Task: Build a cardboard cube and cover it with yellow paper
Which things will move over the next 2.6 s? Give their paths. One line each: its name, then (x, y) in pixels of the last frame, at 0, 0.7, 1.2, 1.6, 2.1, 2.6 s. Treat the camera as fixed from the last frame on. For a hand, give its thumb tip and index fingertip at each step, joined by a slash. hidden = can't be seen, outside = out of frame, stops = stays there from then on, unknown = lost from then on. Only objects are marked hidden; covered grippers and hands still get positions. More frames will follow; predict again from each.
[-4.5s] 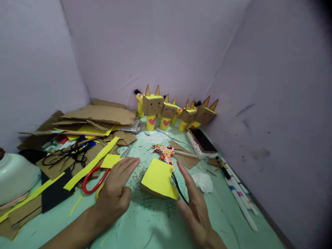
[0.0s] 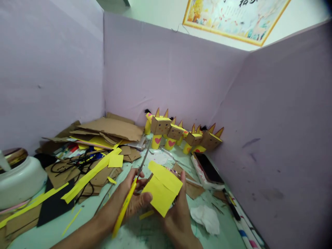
cardboard cube with yellow paper: (162, 188) (162, 193) (182, 179) (176, 182) (167, 189) (167, 189)
scissors with red and yellow handles: (133, 187) (133, 184) (137, 189) (140, 192) (143, 193) (144, 194)
left hand: (152, 192)/(144, 178) (151, 184)/(144, 176) (135, 191)/(144, 177) (133, 196)/(144, 179) (129, 203)/(145, 182) (130, 205)/(145, 191)
right hand: (157, 200)/(176, 169) (168, 190)/(174, 172) (185, 181)/(194, 167) (176, 187)/(188, 168) (167, 192)/(179, 171) (168, 193)/(180, 171)

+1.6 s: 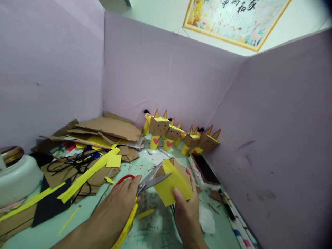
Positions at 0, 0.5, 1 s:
cardboard cube with yellow paper: (174, 183) (164, 189) (165, 189)
left hand: (131, 196)/(142, 179) (126, 203)/(143, 182) (128, 205)/(143, 191)
right hand: (173, 187)/(186, 169) (164, 193)/(177, 172) (166, 193)/(177, 172)

